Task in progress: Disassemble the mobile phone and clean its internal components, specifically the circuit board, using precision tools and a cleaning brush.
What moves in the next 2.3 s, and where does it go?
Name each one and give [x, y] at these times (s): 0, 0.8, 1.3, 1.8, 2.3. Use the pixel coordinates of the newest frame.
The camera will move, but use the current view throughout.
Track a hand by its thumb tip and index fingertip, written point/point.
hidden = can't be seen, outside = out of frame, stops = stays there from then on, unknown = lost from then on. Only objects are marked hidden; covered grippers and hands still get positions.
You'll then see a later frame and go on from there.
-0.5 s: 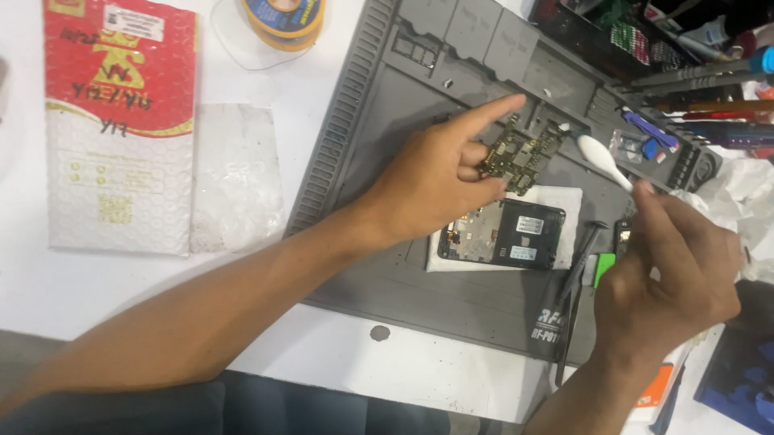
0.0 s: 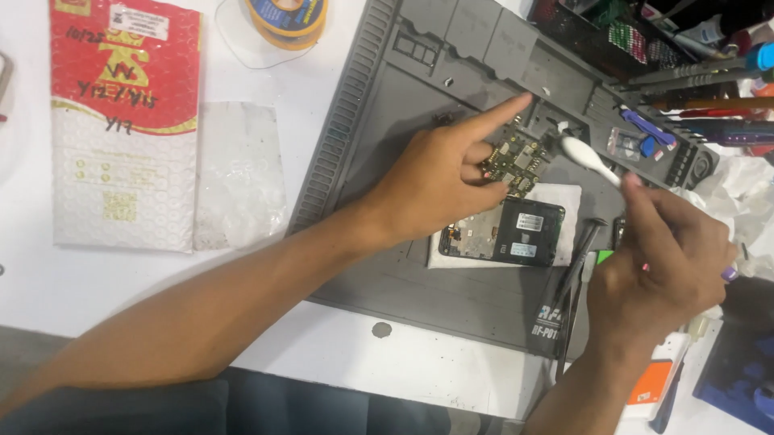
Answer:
white toothbrush: [629, 188] [615, 192] [607, 192] [621, 189] [632, 193]
left hand: [501, 190]/[522, 92] [500, 194]/[545, 121] [502, 194]/[549, 110] [500, 194]/[525, 114] [506, 193]/[522, 126]

